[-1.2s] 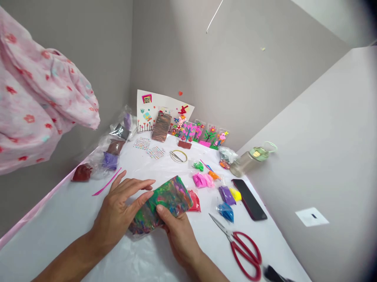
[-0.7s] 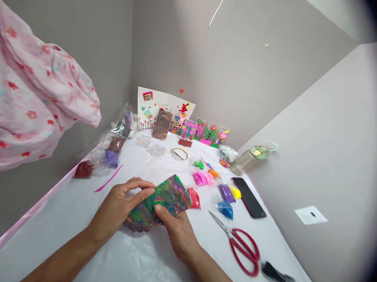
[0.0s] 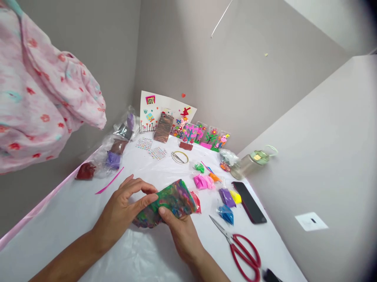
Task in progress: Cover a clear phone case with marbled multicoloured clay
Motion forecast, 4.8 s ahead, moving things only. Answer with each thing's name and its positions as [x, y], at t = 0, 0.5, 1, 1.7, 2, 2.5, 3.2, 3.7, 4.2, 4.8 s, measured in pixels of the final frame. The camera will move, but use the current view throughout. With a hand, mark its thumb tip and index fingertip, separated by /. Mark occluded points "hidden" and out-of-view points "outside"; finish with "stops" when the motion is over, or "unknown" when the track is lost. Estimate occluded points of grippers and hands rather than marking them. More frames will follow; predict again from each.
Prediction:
clear phone case covered with green marbled clay: [163, 204] [164, 197] [169, 224] [167, 215] [168, 215] [168, 215] [172, 241] [169, 225] [168, 229] [169, 236]
left hand: [158, 195]/[156, 195] [155, 194]/[153, 188] [165, 213]/[165, 209] [162, 207]/[161, 212] [161, 212]/[161, 204] [159, 214]/[162, 204] [163, 218]/[169, 214] [166, 214]/[170, 214] [162, 214]/[171, 218] [159, 214]/[168, 219]
right hand: [162, 208]/[158, 200] [208, 183]/[209, 170] [172, 216]/[171, 207] [172, 213]/[171, 210] [173, 213]/[171, 210] [170, 214]/[169, 211] [167, 220]/[170, 214] [168, 215]/[169, 217] [168, 217]/[169, 214] [166, 221]/[169, 215]

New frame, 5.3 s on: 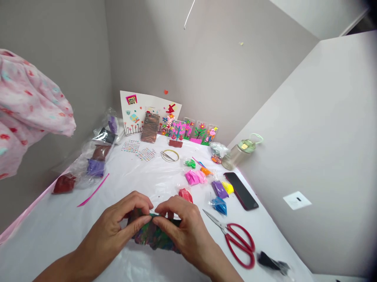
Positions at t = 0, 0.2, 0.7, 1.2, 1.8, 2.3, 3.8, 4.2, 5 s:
clear phone case covered with green marbled clay: [154, 231] [153, 228] [152, 221] [151, 220] [150, 216] [149, 214] [149, 222] [153, 222] [154, 237]
left hand: [150, 214]/[148, 221] [150, 212]/[149, 216] [147, 213]/[148, 209] [151, 214]/[150, 205] [146, 210]/[143, 199] [143, 206]/[142, 195] [150, 211]/[150, 209] [151, 217]/[151, 208] [147, 217]/[152, 207]
right hand: [154, 220]/[155, 219] [155, 218]/[155, 221] [152, 222]/[153, 214] [154, 216]/[152, 218] [156, 220]/[153, 207] [157, 216]/[156, 214] [159, 214]/[154, 213] [154, 216]/[154, 213] [151, 220]/[148, 219]

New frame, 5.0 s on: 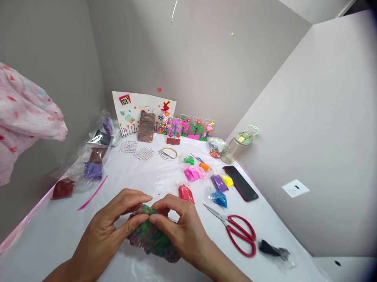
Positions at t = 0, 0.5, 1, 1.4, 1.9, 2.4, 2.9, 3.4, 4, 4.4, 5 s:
clear phone case covered with green marbled clay: [153, 234] [151, 236] [153, 221] [154, 218] [151, 220] [157, 237] [153, 230] [155, 229] [157, 234] [155, 232] [154, 235]
left hand: [145, 215]/[150, 206] [143, 218]/[150, 216] [139, 216]/[152, 212] [143, 217]/[149, 201] [144, 212]/[149, 205] [145, 218]/[151, 217] [147, 212]/[146, 215] [146, 215]/[150, 216] [150, 221]/[153, 221] stops
right hand: [150, 218]/[147, 217] [151, 221]/[147, 222] [151, 216]/[152, 216] [150, 216]/[153, 215] [150, 216]/[150, 211] [149, 222]/[151, 216] [149, 218]/[151, 213] [155, 211]/[152, 212] [160, 213]/[152, 210] [157, 224]/[153, 212] [156, 225]/[152, 211]

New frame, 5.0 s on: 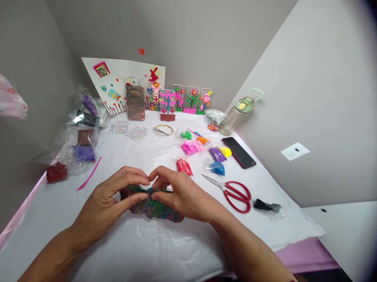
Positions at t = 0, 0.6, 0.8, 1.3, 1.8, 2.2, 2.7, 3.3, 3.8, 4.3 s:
clear phone case covered with green marbled clay: [152, 204] [147, 198] [150, 201] [146, 202] [146, 203] [154, 212] [134, 215] [137, 215] [136, 218] [136, 214]
left hand: [145, 193]/[149, 190] [144, 182]/[141, 184] [142, 183]/[141, 178] [134, 175]/[135, 174] [142, 182]/[143, 177] [145, 187]/[145, 182] [138, 182]/[139, 182] [135, 178]/[137, 182] [138, 184]/[141, 187] [137, 179]/[136, 182]
right hand: [153, 196]/[147, 184] [148, 195]/[147, 188] [151, 187]/[149, 191] [146, 185]/[146, 180] [151, 181]/[142, 182] [143, 181]/[144, 180] [143, 181]/[141, 177] [142, 180]/[142, 179] [142, 181]/[142, 179] [144, 179]/[145, 178]

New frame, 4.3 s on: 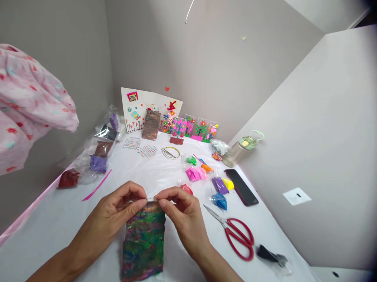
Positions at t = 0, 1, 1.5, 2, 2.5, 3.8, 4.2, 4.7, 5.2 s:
clear phone case covered with green marbled clay: [144, 238] [144, 238] [137, 242] [135, 241] [134, 239] [146, 240] [144, 238] [145, 223] [150, 212]
left hand: [148, 200]/[146, 203] [149, 203]/[147, 189] [152, 204]/[147, 190] [149, 199]/[147, 195] [145, 196]/[148, 196] [143, 196]/[146, 197] [144, 198]/[147, 187] [144, 195]/[146, 187] [148, 201]/[147, 208]
right hand: [158, 202]/[157, 201] [155, 204]/[156, 199] [151, 206]/[152, 205] [152, 206]/[153, 204] [151, 207]/[151, 205] [158, 202]/[158, 203] [164, 194]/[164, 197] [155, 205]/[158, 207] [158, 199]/[159, 202]

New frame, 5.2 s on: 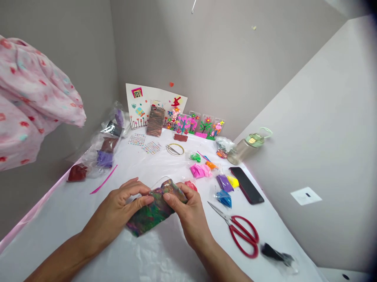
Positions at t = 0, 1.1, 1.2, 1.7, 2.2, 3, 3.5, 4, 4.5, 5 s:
clear phone case covered with green marbled clay: [155, 207] [155, 204] [154, 205] [154, 208] [155, 207] [152, 207] [148, 201] stops
left hand: [153, 195]/[152, 203] [149, 191]/[146, 201] [149, 191]/[146, 202] [155, 203]/[154, 193] [158, 205]/[154, 206] [157, 204]/[154, 208] [152, 200]/[154, 189] [149, 192]/[148, 191] [147, 188]/[146, 190] [146, 184]/[146, 189]
right hand: [164, 194]/[164, 197] [170, 188]/[170, 192] [169, 188]/[169, 192] [168, 190]/[167, 194] [166, 191]/[166, 197] [165, 192]/[163, 193] [162, 193]/[151, 194] [161, 193]/[151, 192] [161, 194]/[151, 190] [162, 191]/[153, 189]

